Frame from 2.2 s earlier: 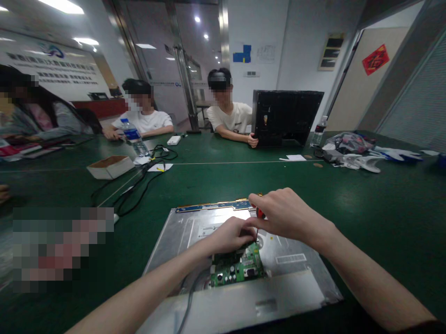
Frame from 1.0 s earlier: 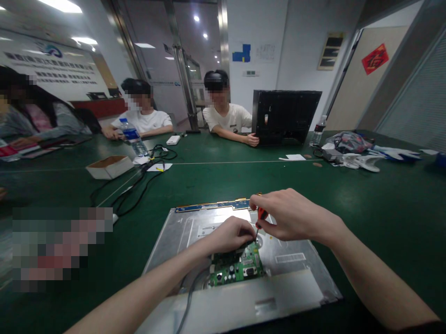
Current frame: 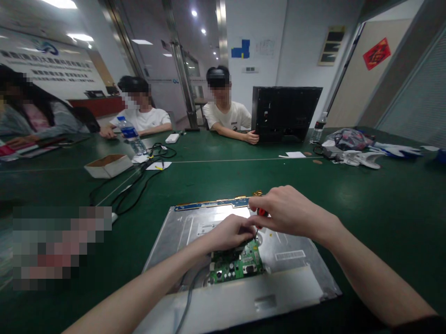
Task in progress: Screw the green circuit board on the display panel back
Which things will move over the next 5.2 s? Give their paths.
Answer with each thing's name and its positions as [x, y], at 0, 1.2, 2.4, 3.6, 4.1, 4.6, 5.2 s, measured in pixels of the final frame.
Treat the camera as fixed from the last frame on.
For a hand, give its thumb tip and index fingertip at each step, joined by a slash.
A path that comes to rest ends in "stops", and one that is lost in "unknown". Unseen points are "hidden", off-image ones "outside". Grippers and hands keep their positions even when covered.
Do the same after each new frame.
right hand: [251, 218]/[259, 216] [252, 217]/[258, 208] [253, 224]/[256, 215] [255, 217]/[259, 211] [258, 216]/[256, 209] [254, 225]/[257, 212] [253, 216]/[255, 207]

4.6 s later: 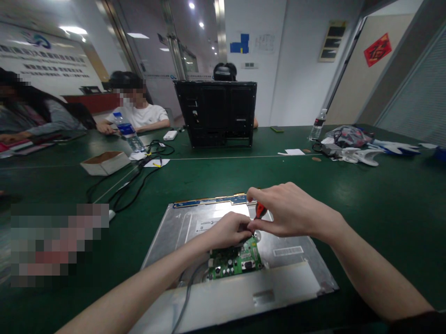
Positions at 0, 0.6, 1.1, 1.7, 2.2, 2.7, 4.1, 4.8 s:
right hand: [252, 222]/[255, 209] [251, 213]/[254, 204] [256, 211]/[253, 206] [250, 214]/[255, 205] [256, 212]/[255, 206] [255, 220]/[255, 209] [257, 218]/[256, 209] [259, 214]/[253, 208]

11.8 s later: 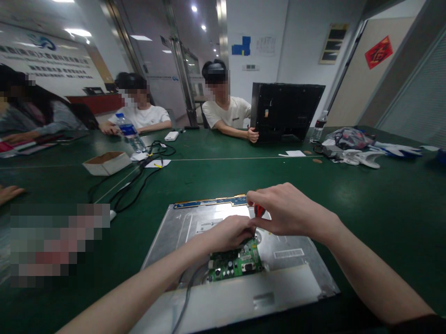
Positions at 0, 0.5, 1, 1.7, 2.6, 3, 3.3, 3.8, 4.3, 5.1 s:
orange and black screwdriver: [259, 215] [260, 213] [267, 205] [270, 203] [283, 213] [281, 209] [279, 213] [286, 210] [278, 239] [278, 240]
left hand: [250, 234]/[254, 238] [249, 235]/[252, 239] [233, 214]/[235, 216] [210, 224]/[210, 226] [252, 296]/[263, 300] [255, 269]/[264, 270] [257, 268]/[263, 270] [261, 300]/[269, 289] [284, 329]/[274, 290] outside/[272, 289]
right hand: [253, 220]/[256, 213] [257, 216]/[257, 210] [262, 208]/[265, 201] [266, 206]/[268, 199] [280, 208]/[286, 205] [283, 202]/[287, 202] [280, 208]/[283, 207] [287, 200]/[294, 200] [269, 225]/[278, 231] [268, 229]/[278, 234]

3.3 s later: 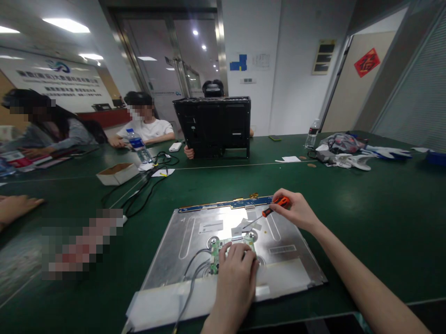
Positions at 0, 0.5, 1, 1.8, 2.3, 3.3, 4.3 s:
orange and black screwdriver: [269, 211] [274, 207] [266, 230] [267, 231] [267, 232] [267, 235] [264, 240]
left hand: [252, 260]/[257, 262] [254, 283]/[262, 276] [274, 308]/[267, 278] [278, 320]/[265, 278] stops
right hand: [269, 206]/[273, 205] [273, 199]/[281, 198] [259, 219]/[267, 224] [259, 223]/[267, 227] [260, 223]/[268, 227] [261, 225]/[268, 230] [258, 231]/[263, 226]

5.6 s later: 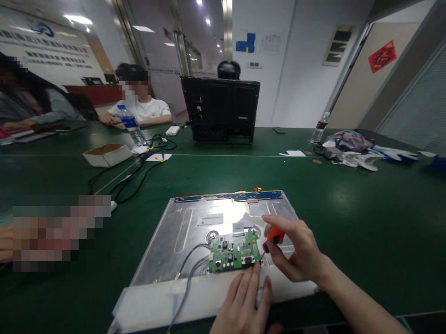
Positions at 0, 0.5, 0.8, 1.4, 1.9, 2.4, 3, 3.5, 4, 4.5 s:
right hand: [273, 245]/[265, 220] [269, 247]/[263, 224] [273, 244]/[265, 223] [275, 244]/[268, 222] [276, 247]/[265, 227] stops

